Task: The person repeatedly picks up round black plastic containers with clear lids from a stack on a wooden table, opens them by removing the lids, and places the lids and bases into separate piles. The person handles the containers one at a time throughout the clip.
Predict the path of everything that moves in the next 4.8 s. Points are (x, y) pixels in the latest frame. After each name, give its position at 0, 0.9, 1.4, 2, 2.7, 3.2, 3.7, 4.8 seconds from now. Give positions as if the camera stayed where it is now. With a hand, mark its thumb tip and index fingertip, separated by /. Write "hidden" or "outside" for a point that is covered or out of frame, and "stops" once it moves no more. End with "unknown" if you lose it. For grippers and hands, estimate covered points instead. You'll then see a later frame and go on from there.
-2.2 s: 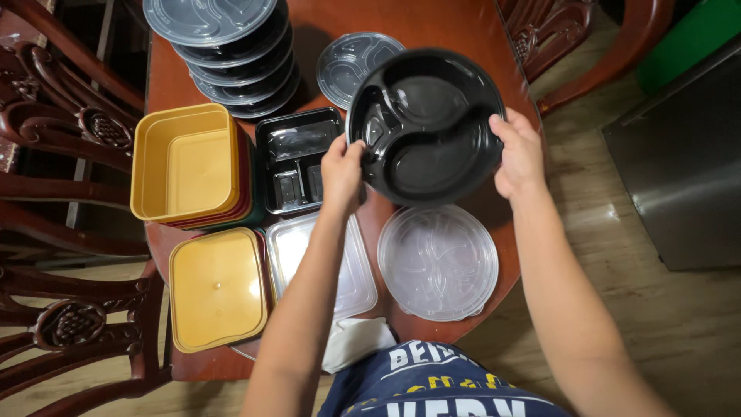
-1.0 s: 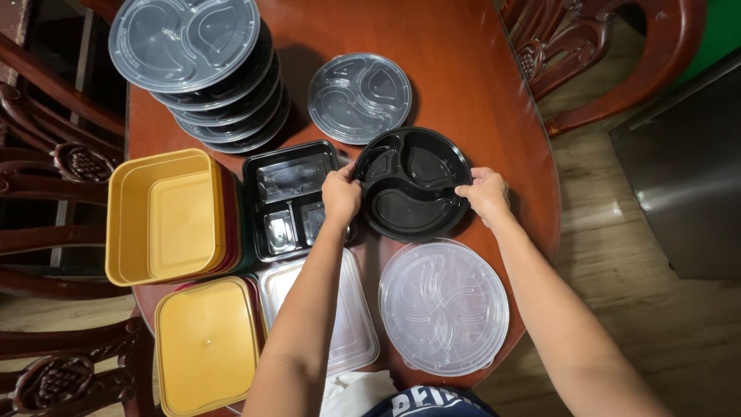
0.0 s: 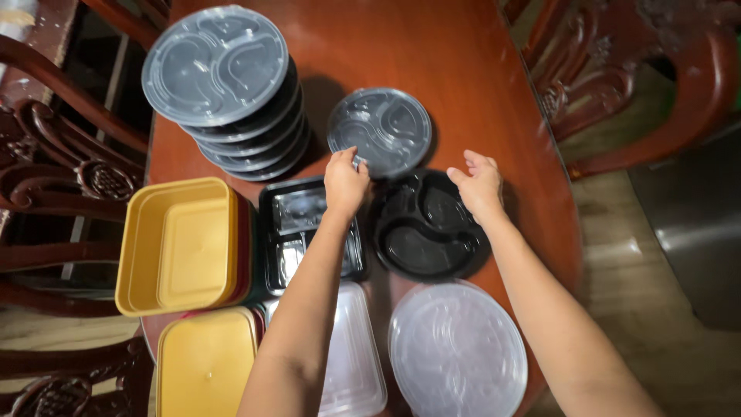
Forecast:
round black three-compartment container base: (380, 134) (379, 123) (405, 147) (420, 335) (423, 382) (451, 384) (464, 376) (428, 341)
round clear plastic lid: (380, 131) (379, 120) (405, 144) (420, 333) (404, 380) (414, 380) (424, 367) (402, 334)
left hand: (363, 161)/(355, 146) (337, 135)/(323, 120) (342, 174)/(333, 146) (349, 307)/(349, 270) (473, 358)/(419, 291) (458, 358)/(417, 301) (456, 401)/(439, 349) (444, 342)/(439, 303)
right hand: (452, 172)/(467, 152) (423, 138)/(437, 117) (460, 144)/(474, 132) (466, 333)/(459, 276) (431, 363)/(442, 304) (431, 393)/(449, 307) (455, 348)/(456, 285) (455, 310)/(464, 268)

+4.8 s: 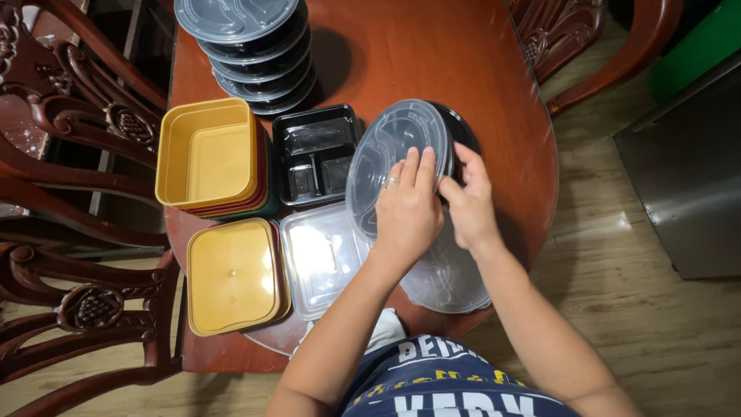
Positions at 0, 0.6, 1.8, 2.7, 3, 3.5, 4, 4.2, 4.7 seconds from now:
round black three-compartment container base: (417, 180) (420, 181) (424, 185) (431, 191) (433, 192) (435, 185) (520, 132) (539, 121) (513, 116)
round clear plastic lid: (397, 174) (399, 179) (391, 183) (391, 171) (397, 174) (396, 139) (390, 206) (423, 231) (445, 253)
left hand: (430, 191)/(426, 149) (422, 227)/(440, 196) (420, 217)/(430, 189) (401, 195)/(416, 168) (414, 203)/(429, 178) (384, 175)/(395, 148) (334, 210)/(315, 193) (365, 236)/(355, 219) (403, 239)/(393, 224)
right hand: (441, 178)/(450, 146) (454, 141)/(445, 130) (445, 156)/(443, 136) (456, 154)/(454, 135) (458, 138)/(454, 133) (466, 145)/(455, 137) (598, 118)/(586, 109) (614, 117)/(605, 106) (595, 121)/(583, 109)

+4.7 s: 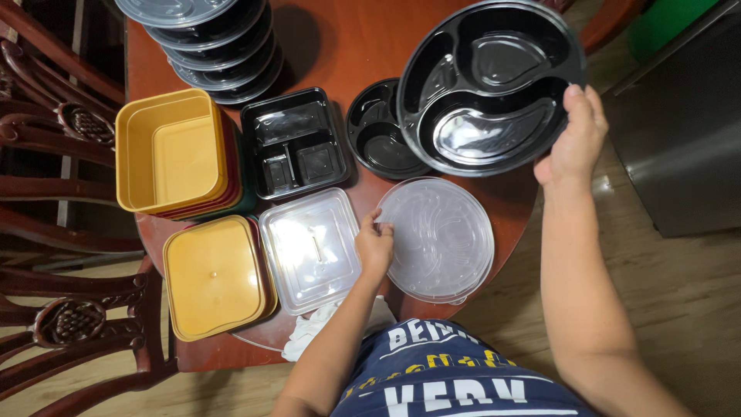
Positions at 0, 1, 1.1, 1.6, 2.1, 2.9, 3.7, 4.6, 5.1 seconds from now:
round black three-compartment container base: (491, 89) (417, 114) (409, 114) (402, 116) (401, 110) (403, 114) (389, 115) stops
round clear plastic lid: (432, 236) (439, 251) stops
round black three-compartment container base: (191, 14) (191, 14) (191, 14) (191, 14) (191, 14) (191, 14) (191, 14) outside outside
round clear plastic lid: (182, 6) (182, 6) (182, 6) (182, 6) (182, 6) (182, 6) (182, 6) outside outside
left hand: (389, 225)/(379, 210) (367, 153)/(363, 146) (359, 147)/(354, 137) (357, 142)/(344, 128) (356, 142)/(342, 124) (361, 151)/(346, 134) (353, 138)/(345, 132) (154, 25)/(142, 36) (148, 16)/(143, 15)
right hand: (576, 89)/(563, 76) (491, 118)/(483, 119) (477, 122)/(473, 116) (452, 143)/(462, 127) (452, 141)/(460, 129) (462, 128)/(468, 117) (440, 119)/(451, 104) outside outside

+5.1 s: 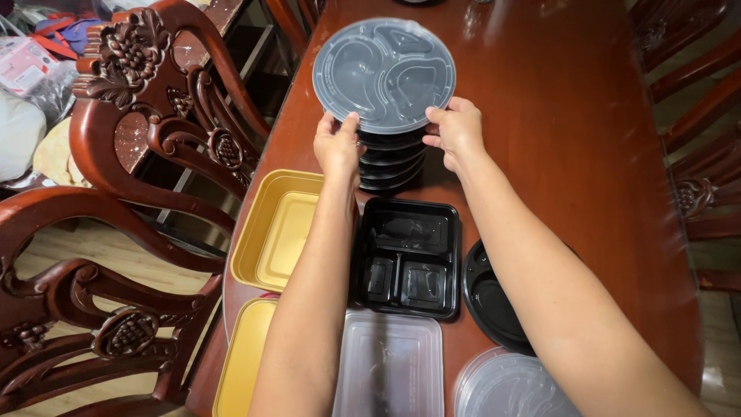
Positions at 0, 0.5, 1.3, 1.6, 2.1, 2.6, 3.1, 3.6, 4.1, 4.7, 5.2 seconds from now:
round black three-compartment container base: (384, 80) (450, 169) (536, 375) (541, 409) outside (585, 413) (585, 412) (575, 411) (570, 398) (569, 386) (565, 395)
round clear plastic lid: (384, 75) (451, 167) (540, 378) (541, 410) (541, 399) (557, 390) (556, 389) (551, 390) (547, 385) (553, 376) (546, 385)
left hand: (355, 113)/(346, 106) (400, 223)/(383, 204) (456, 389)/(438, 336) (564, 401)/(537, 342) outside/(567, 380) outside outside outside outside outside/(603, 410) outside
right hand: (428, 108)/(429, 103) (522, 197)/(526, 204) (612, 404)/(620, 372) outside/(604, 396) outside/(595, 403) outside/(606, 366) outside/(603, 365) (586, 390)/(592, 359) (600, 365)/(600, 336) (594, 380)/(600, 348) (600, 367)/(602, 336)

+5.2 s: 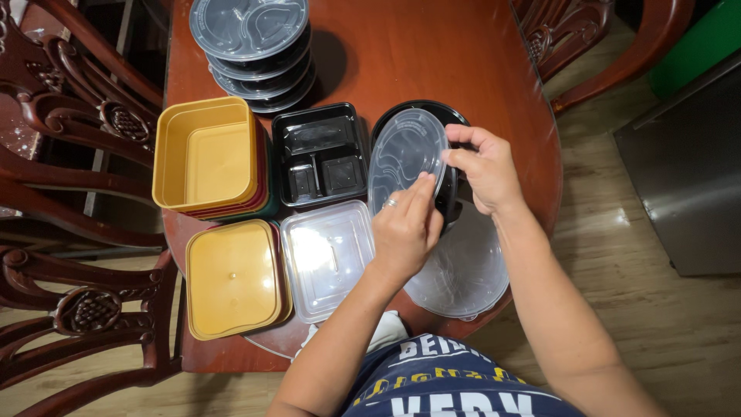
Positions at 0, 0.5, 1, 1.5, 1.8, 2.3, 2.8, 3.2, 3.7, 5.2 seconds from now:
round black three-compartment container base: (426, 180) (429, 170) (429, 172) (430, 178) (420, 163) (438, 171) (443, 173) (441, 175) (438, 173) (521, 126)
round clear plastic lid: (408, 174) (409, 162) (407, 167) (407, 172) (399, 160) (403, 159) (408, 160) (395, 155) (389, 134) (448, 256)
left hand: (433, 205)/(431, 173) (434, 176)/(430, 146) (428, 180)/(426, 150) (432, 187)/(431, 158) (428, 158)/(422, 132) (421, 164)/(420, 137) (437, 168)/(432, 145) (415, 153)/(416, 155) (386, 138)/(392, 126) (404, 246)/(387, 237)
right hand: (448, 152)/(447, 132) (442, 157)/(447, 135) (443, 155)/(448, 132) (446, 140)/(442, 123) (435, 148)/(437, 126) (450, 156)/(453, 126) (442, 126)/(444, 106) (448, 131)/(445, 110) (461, 134)/(454, 112) (604, 133)/(604, 112)

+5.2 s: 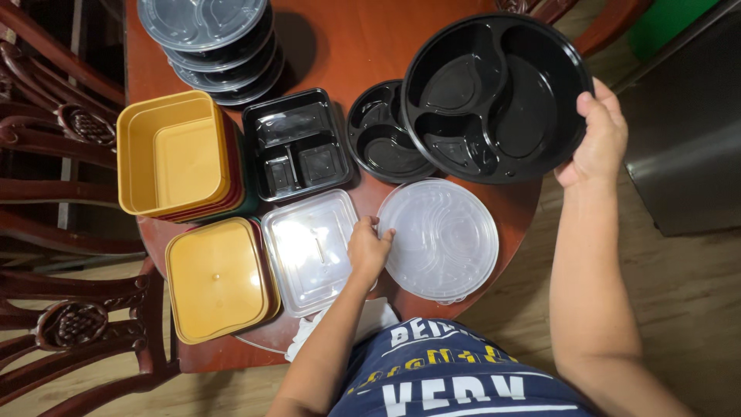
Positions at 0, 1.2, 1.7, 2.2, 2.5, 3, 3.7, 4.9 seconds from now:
round black three-compartment container base: (498, 98) (410, 109) (407, 127) (411, 130) (411, 126) (413, 133) (398, 132) hidden
round black container with clear lid: (203, 14) (203, 14) (203, 14) (203, 14) (203, 14) (203, 14) (203, 8) (367, 126)
left hand: (392, 231)/(375, 224) (363, 106)/(350, 95) (356, 124)/(343, 108) (361, 124)/(351, 104) (359, 118)/(352, 99) (367, 125)/(356, 112) (238, 54)/(236, 44) (429, 128)/(382, 91)
right hand: (585, 99)/(584, 76) (455, 146)/(472, 113) (449, 155)/(471, 139) (447, 162)/(472, 142) (450, 162)/(477, 140) (457, 166)/(480, 146) (304, 43)/(312, 36) (414, 135)/(427, 91)

